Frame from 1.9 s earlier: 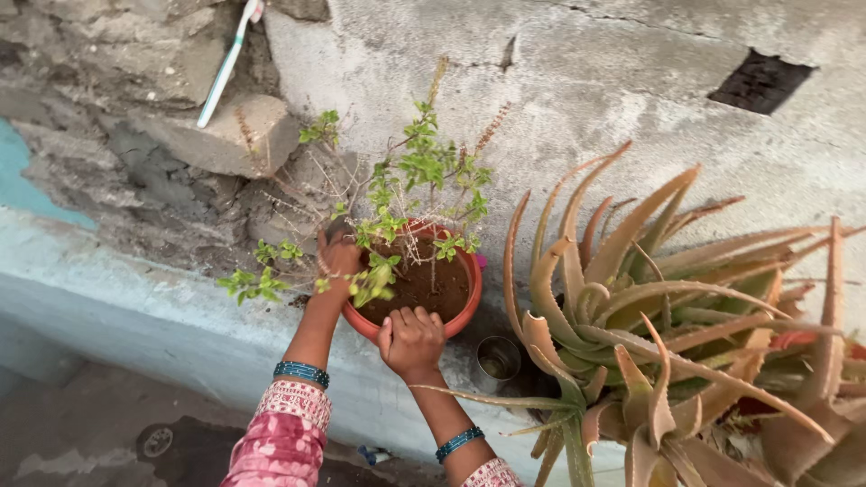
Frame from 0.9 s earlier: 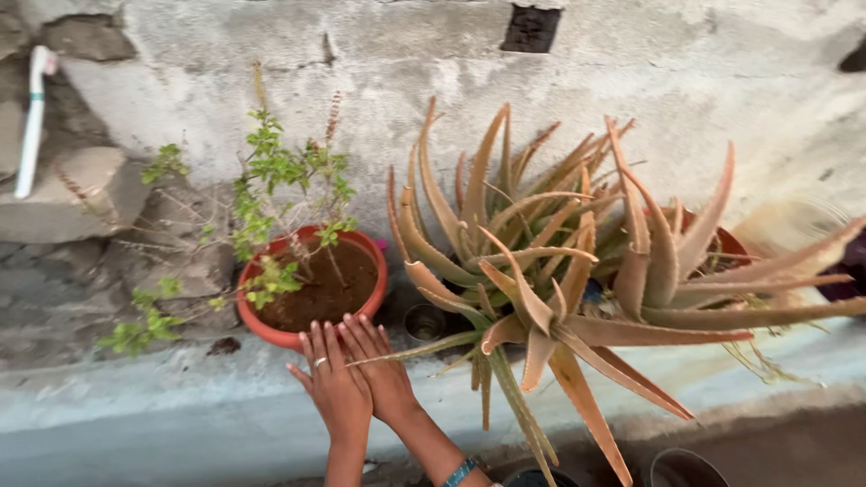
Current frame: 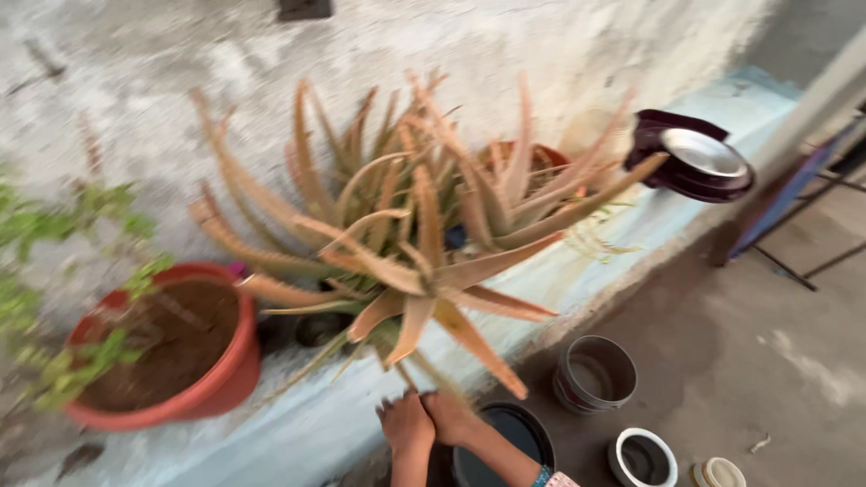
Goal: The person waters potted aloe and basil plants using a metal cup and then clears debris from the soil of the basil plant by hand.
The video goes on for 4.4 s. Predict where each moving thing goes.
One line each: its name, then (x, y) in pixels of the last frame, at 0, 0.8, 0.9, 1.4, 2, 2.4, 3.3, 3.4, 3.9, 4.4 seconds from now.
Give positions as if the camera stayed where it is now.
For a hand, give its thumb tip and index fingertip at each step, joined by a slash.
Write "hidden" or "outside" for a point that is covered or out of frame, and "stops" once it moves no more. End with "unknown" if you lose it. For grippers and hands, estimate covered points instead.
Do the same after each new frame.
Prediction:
translucent plastic jar with soil: (593, 143) (593, 143) (593, 143) (616, 169) (675, 168) (673, 186) (685, 176) (685, 173) (692, 160) (699, 136)
left hand: (417, 401)/(411, 394) (594, 283)/(595, 260) (606, 257)/(607, 234) (600, 183)/(597, 156) (646, 212)/(646, 210) (644, 238)/(644, 237) (648, 201)/(652, 177) (647, 201)/(656, 170) (658, 182)/(666, 161) (670, 170)/(672, 155)
right hand: (422, 424)/(422, 413) (608, 279)/(613, 249) (617, 254)/(624, 226) (605, 193)/(607, 159) (660, 211)/(657, 206) (657, 233)/(658, 232) (656, 228)/(653, 223) (660, 229)/(655, 223) (676, 206)/(670, 199) (591, 203)/(584, 191)

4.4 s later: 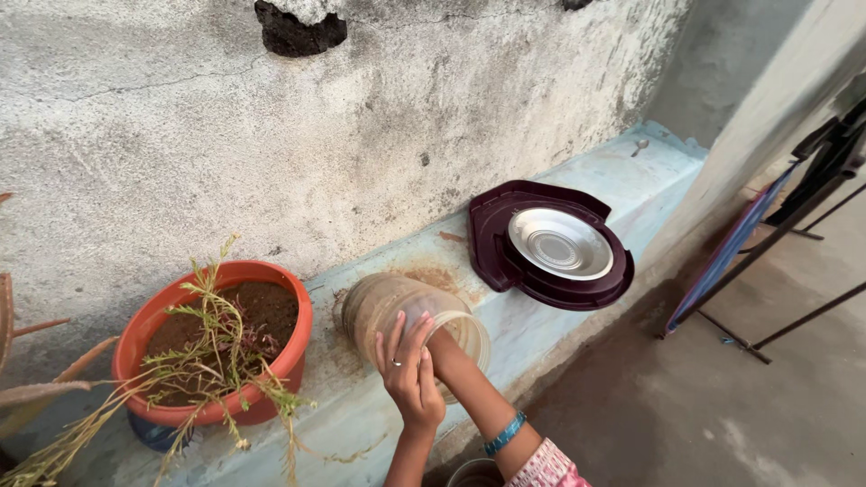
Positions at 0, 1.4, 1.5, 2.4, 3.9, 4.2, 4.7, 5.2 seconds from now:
translucent plastic jar with soil: (410, 325) (435, 330) (437, 331) (442, 329) (438, 333) (443, 337) (442, 335) (442, 327)
left hand: (423, 352)/(429, 321) (428, 349)/(433, 322) (428, 349)/(433, 322) (428, 352)/(435, 324) (418, 374)/(425, 328) (422, 373)/(431, 328) (431, 369)/(441, 324) (434, 360)/(438, 318)
right hand: (403, 344)/(396, 325) (398, 357)/(395, 344) (396, 356)/(390, 342) (399, 368)/(384, 343) (406, 363)/(398, 342) (408, 371)/(394, 335) (418, 369)/(409, 341) (413, 365)/(403, 345)

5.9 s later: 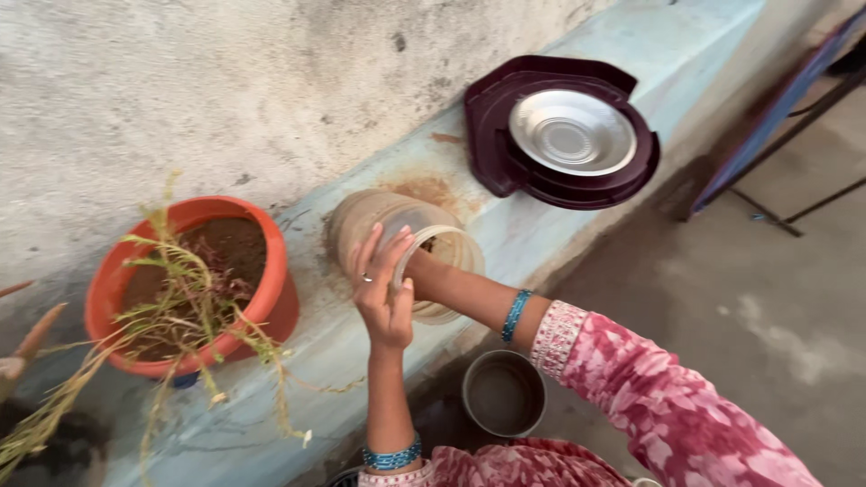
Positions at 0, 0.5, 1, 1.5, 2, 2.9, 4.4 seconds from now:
left hand: (406, 284)/(409, 241) (412, 284)/(416, 241) (410, 278)/(417, 236) (424, 275)/(432, 229) (427, 281)/(433, 234) (431, 290)/(440, 245) (408, 301)/(411, 257)
right hand: (383, 293)/(363, 270) (387, 295)/(368, 277) (396, 288)/(388, 274) (411, 271)/(402, 251) (402, 279)/(394, 262) (396, 284)/(384, 264) (387, 291)/(370, 270)

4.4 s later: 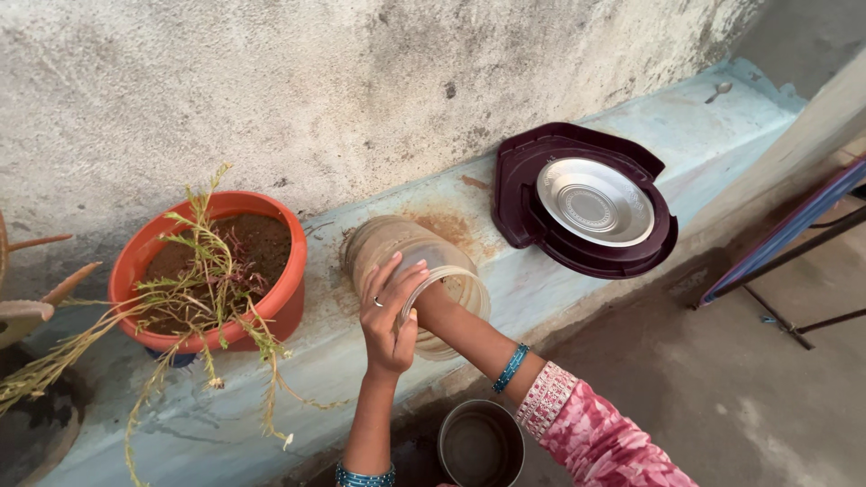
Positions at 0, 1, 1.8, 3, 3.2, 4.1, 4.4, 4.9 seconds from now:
translucent plastic jar with soil: (413, 280) (409, 293) (443, 295) (432, 263) (420, 258) (371, 226) (368, 232) (379, 247)
handful of dry leaves and soil debris: hidden hidden hidden (458, 294) (445, 280) (449, 281) (452, 277) (428, 216)
left hand: (411, 315)/(423, 273) (418, 355)/(431, 317) (480, 360)/(501, 325) (441, 285)/(466, 256) (411, 270)/(432, 236) (325, 230)/(326, 189) (326, 241)/(327, 200) (337, 271)/(336, 222)
right hand: (389, 307)/(377, 283) (424, 343)/(415, 323) (472, 355)/(496, 315) (470, 277)/(455, 264) (471, 261)/(448, 249) (463, 267)/(450, 254) (463, 267)/(455, 257) (473, 183)/(443, 180)

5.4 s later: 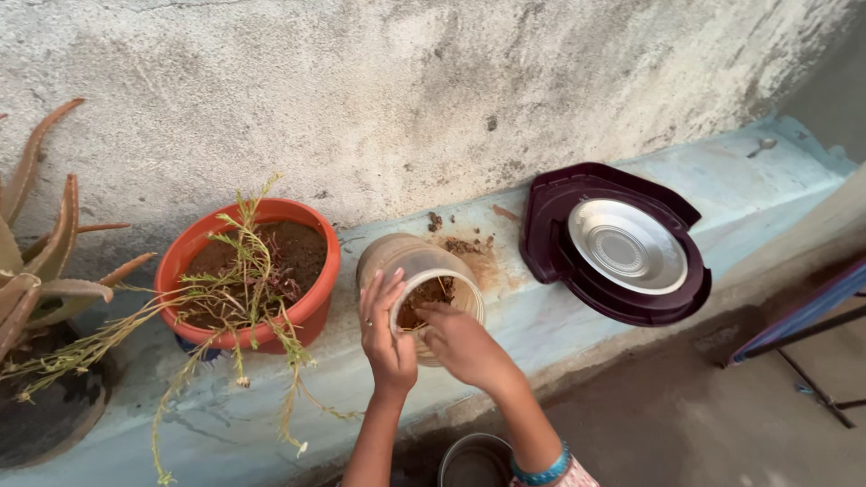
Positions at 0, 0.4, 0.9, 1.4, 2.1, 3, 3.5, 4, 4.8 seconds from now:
translucent plastic jar with soil: (421, 294) (429, 314) (435, 310) (445, 307) stops
left hand: (398, 328)/(402, 285) (426, 339)/(436, 288) (437, 333)/(448, 285) (438, 323)/(447, 295) (436, 316)/(440, 296) (425, 309)/(428, 286) (426, 309)/(431, 286) (429, 316)/(440, 280) (433, 328)/(440, 296)
right hand: (423, 332)/(414, 313) (423, 308)/(422, 296) (441, 310)/(441, 295) (423, 285)/(419, 277) (412, 281)/(412, 274) (403, 266)/(398, 261) (406, 279)/(406, 280) (403, 292)/(402, 282) (424, 290)/(431, 288)

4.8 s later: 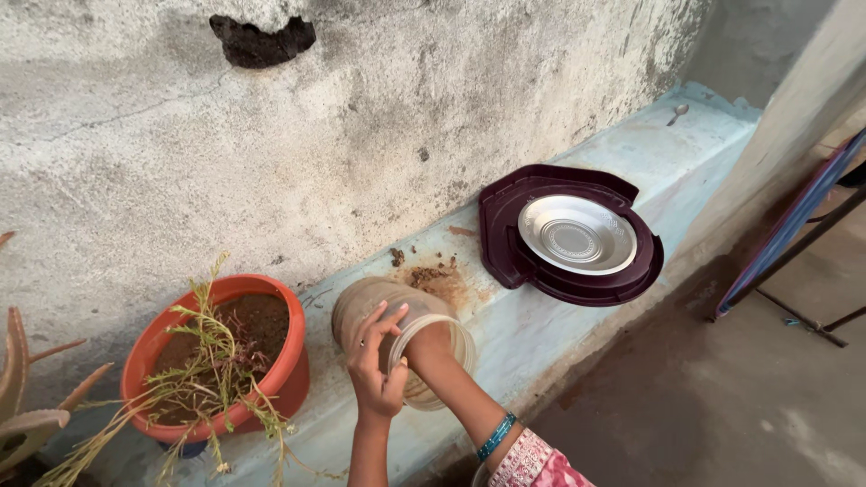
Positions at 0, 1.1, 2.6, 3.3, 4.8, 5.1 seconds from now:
right hand: (396, 327)/(403, 324) (395, 341)/(395, 330) (374, 378)/(367, 362) (406, 342)/(405, 330) (411, 332)/(409, 322) (411, 333)/(410, 322)

